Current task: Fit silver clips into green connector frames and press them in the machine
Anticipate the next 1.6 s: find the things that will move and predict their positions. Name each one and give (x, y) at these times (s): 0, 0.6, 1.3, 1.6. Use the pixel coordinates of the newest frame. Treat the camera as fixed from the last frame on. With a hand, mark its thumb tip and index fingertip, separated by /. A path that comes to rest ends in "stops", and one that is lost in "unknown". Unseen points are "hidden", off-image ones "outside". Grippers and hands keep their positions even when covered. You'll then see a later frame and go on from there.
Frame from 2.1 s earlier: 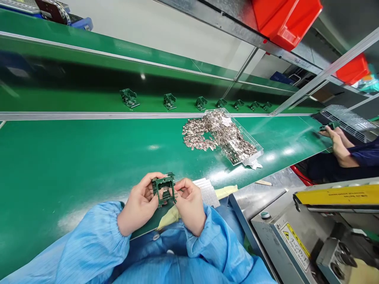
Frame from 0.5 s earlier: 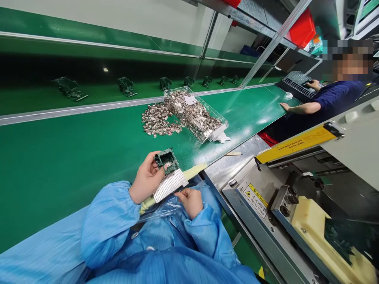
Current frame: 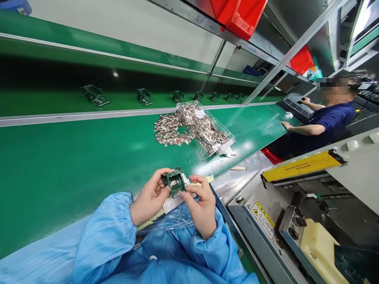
green connector frame: (174, 181) (176, 186) outside outside
green connector frame: (354, 264) (354, 264) (354, 264) (366, 271)
left hand: (173, 186)/(173, 173) (172, 190)/(175, 177) (260, 253)/(267, 218) outside
right hand: (184, 192)/(183, 190) (177, 185)/(180, 189) outside outside

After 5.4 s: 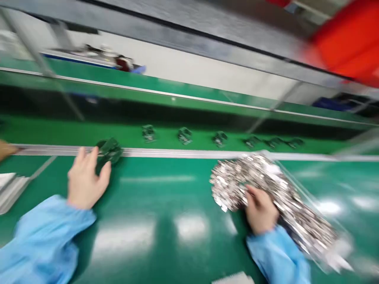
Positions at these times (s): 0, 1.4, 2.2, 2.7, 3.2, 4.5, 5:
green connector frame: (109, 152) outside outside outside outside outside outside
left hand: (113, 165)/(101, 144) outside/(182, 258) outside outside outside outside outside

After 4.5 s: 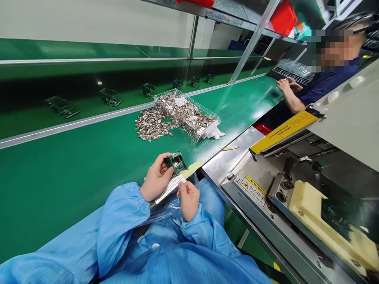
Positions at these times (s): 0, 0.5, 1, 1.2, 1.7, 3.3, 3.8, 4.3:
green connector frame: (343, 217) (343, 217) (343, 217) (343, 217) (343, 217) hidden hidden (255, 215)
green connector frame: (175, 163) (171, 160) (172, 167) (174, 169) (177, 171) outside outside (357, 216)
right hand: (181, 181)/(179, 193) (176, 190)/(177, 198) (191, 180)/(190, 179) (181, 175)/(182, 177) (178, 173)/(176, 174) outside outside (355, 227)/outside

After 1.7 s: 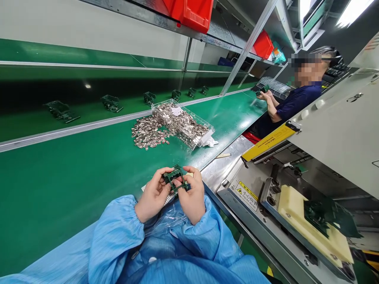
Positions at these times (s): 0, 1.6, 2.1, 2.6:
green connector frame: (327, 217) hidden hidden (253, 220)
green connector frame: (176, 179) outside outside (331, 214)
right hand: (177, 181)/(175, 182) outside (377, 260)/outside (330, 225)/(349, 213)

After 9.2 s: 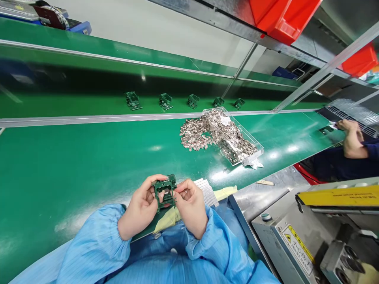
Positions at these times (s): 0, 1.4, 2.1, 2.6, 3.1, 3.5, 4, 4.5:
green connector frame: (165, 191) (218, 181) (221, 177) (221, 176) (209, 185) (211, 188) (211, 191) outside
left hand: (168, 190)/(166, 180) (215, 185)/(217, 173) (222, 184)/(216, 171) (225, 184)/(218, 172) (214, 191)/(207, 179) (210, 193)/(208, 178) (210, 195)/(210, 181) outside/(313, 243)
right hand: (170, 191)/(177, 193) (227, 205)/(215, 213) (216, 206)/(208, 213) (210, 207)/(203, 215) (222, 213)/(217, 215) (214, 193)/(213, 193) (214, 192)/(217, 193) outside

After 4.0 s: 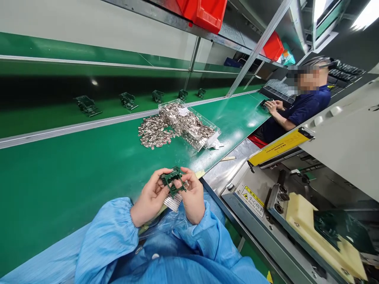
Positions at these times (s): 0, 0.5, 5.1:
green connector frame: (174, 181) (301, 265) hidden
left hand: (172, 185)/(171, 172) (244, 231)/(251, 193) (71, 179)/(56, 147)
right hand: (177, 181)/(180, 181) outside/(318, 241) (171, 140)/(176, 140)

